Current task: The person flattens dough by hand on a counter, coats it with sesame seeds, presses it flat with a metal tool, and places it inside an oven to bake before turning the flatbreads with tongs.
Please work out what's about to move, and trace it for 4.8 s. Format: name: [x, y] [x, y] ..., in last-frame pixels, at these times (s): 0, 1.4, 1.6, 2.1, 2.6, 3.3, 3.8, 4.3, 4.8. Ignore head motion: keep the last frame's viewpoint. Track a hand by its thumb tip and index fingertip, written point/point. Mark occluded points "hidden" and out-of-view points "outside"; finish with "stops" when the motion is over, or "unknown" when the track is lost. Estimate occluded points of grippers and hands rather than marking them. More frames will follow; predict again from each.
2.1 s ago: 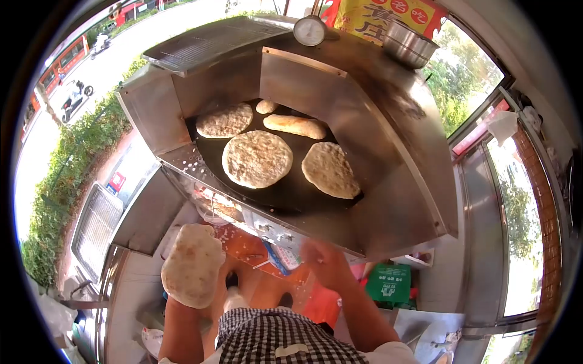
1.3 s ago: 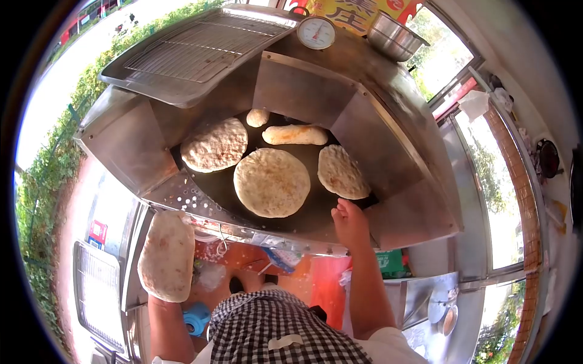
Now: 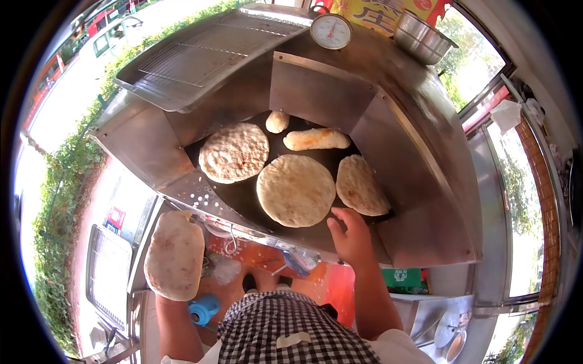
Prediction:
pale sesame-coated raw dough round: [175, 256] [170, 259] [174, 257] [174, 256] [155, 265] [143, 273] [141, 269] [144, 259] [148, 245]
round flatbread with golden-brown spots: [234, 153] [234, 153] [234, 153] [234, 153] [234, 153] [244, 173] [246, 182] [237, 150] [249, 173]
left hand: [191, 240]/[192, 232] [193, 247]/[191, 234] [194, 242]/[192, 228] [193, 238]/[190, 222] [168, 240]/[167, 231] [153, 254]/[152, 248] [152, 249]/[149, 238] [159, 240]/[156, 232] [163, 223]/[161, 212]
right hand: [331, 220]/[336, 211] [335, 223]/[338, 222] [336, 225]/[341, 225] [331, 219]/[331, 214] [278, 184]/[284, 175] [253, 151]/[264, 139] [254, 159]/[266, 145] [272, 148]/[275, 153] [263, 209]/[269, 192]

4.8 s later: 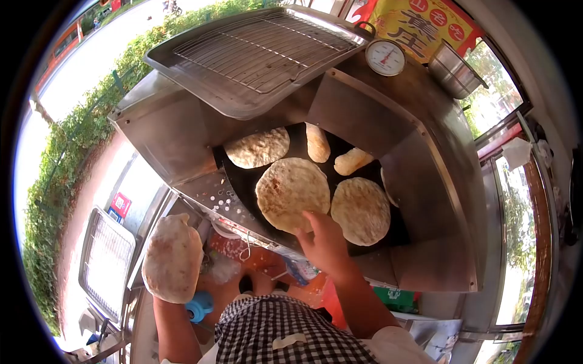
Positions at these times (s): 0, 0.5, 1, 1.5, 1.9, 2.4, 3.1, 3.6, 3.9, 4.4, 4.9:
pale sesame-coated raw dough round: [172, 259] [174, 266] [184, 269] [200, 273] [207, 279] [223, 284] [228, 266] [196, 243] [184, 242] [168, 247] [177, 231]
round flatbread with golden-brown spots: [292, 195] [299, 202] [306, 207] [314, 209] [314, 209] [335, 216] stops
round dimpled flatbread with green fleck: [257, 147] [257, 147] [257, 147] [257, 147] [257, 147] [257, 147] [257, 147] [257, 147] [257, 147] [257, 147] [270, 180]
left hand: [191, 236]/[189, 224] [194, 244]/[194, 239] [202, 244]/[203, 236] [223, 253]/[223, 234] [228, 256]/[226, 240] [244, 262]/[248, 242] [248, 249]/[250, 233] [220, 229]/[223, 207] [206, 229]/[207, 206] [189, 232]/[188, 216] [196, 223]/[198, 196]
right hand: [297, 230]/[306, 214] [287, 250]/[297, 228] [300, 246]/[313, 221] [304, 237]/[315, 212] [305, 225]/[320, 202] [324, 240]/[331, 215] [318, 239]/[327, 215] [328, 231]/[339, 212] [333, 210]/[340, 202] [308, 171]/[313, 170] [295, 157]/[303, 153]

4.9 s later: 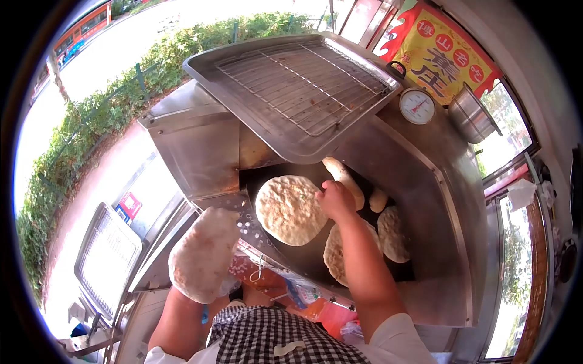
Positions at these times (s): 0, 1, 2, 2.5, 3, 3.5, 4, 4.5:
pale sesame-coated raw dough round: [203, 255] [206, 255] [243, 248] [271, 254] [283, 250] [317, 243] [328, 242] [325, 255]
round dimpled flatbread with green fleck: [291, 210] [297, 219] [328, 232] [332, 241] [341, 247] [358, 254] [342, 250] [336, 249]
left hand: [224, 249]/[229, 223] [231, 247]/[231, 223] [276, 243]/[282, 225] [299, 247]/[306, 230] [287, 235]/[297, 223] [345, 220]/[337, 222] [344, 230]/[347, 226] [342, 239]/[348, 231]
right hand: [319, 192]/[326, 188] [323, 203]/[325, 200] [331, 268]/[339, 260] [302, 278]/[323, 257] [309, 275]/[325, 255] [353, 298]/[355, 287] [332, 290]/[345, 269] [328, 293]/[343, 268]

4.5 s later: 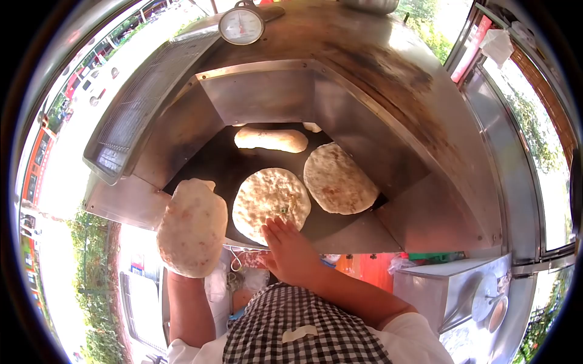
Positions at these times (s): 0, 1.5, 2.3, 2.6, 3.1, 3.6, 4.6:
pale sesame-coated raw dough round: [192, 227] [164, 201] [191, 193] [184, 185] [202, 187] [210, 188] [210, 192]
left hand: [206, 205]/[208, 194] [205, 194]/[204, 187] [223, 186]/[226, 177] [201, 176]/[214, 163] [226, 191]/[228, 181] [237, 192]/[241, 171] [247, 201]/[240, 173]
right hand: [264, 257]/[267, 226] [251, 256]/[252, 250] [258, 250]/[256, 245] [261, 249]/[260, 244] [272, 248]/[272, 243] [272, 249]/[273, 245] [266, 255]/[266, 250]

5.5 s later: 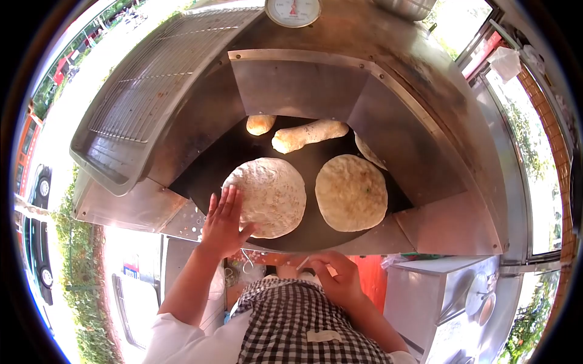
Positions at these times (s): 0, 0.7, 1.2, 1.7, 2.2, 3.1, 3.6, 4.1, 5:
pale sesame-coated raw dough round: [264, 197] [293, 201] stops
left hand: [254, 224]/[238, 189] [257, 254]/[249, 217] [281, 269]/[281, 237] [279, 226]/[267, 192] [302, 203]/[292, 170] [336, 219]/[337, 186] [348, 218]/[348, 187] [348, 235]/[354, 205] [303, 212]/[299, 179]
right hand: [315, 263]/[314, 258] [304, 265]/[303, 259] [305, 262]/[304, 256] [311, 265]/[309, 259] [316, 268]/[314, 261] [332, 270]/[331, 264] [336, 272]/[336, 265] [342, 273]/[338, 268] [325, 280]/[323, 271]

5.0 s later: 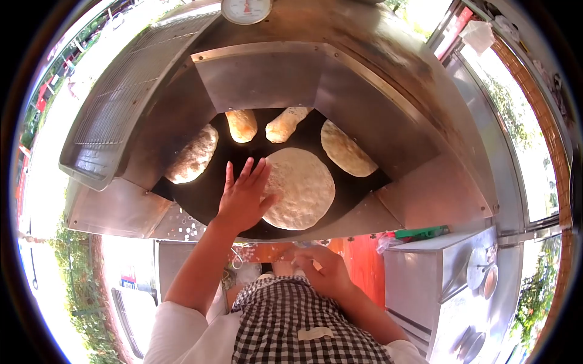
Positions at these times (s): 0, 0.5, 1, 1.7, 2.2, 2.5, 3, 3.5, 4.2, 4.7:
round puffy half-baked flatbread: [192, 155] [192, 155] [192, 155] [192, 155] [192, 155] [194, 169] [218, 180] [236, 193] [256, 197] [262, 198]
left hand: [274, 197]/[266, 165] [275, 246]/[275, 215] [315, 243]/[327, 213] [336, 236]/[345, 205] [273, 209]/[263, 180] [223, 178]/[208, 160] [242, 199]/[243, 182] [255, 202]/[252, 177] [244, 201]/[244, 181] [229, 191]/[232, 174]
right hand: [302, 261]/[299, 252] [297, 258]/[295, 250] [322, 245]/[318, 239] [338, 248]/[338, 241] [329, 248]/[328, 243] [320, 249]/[320, 244] [324, 251]/[323, 247] [316, 249]/[315, 244] stops

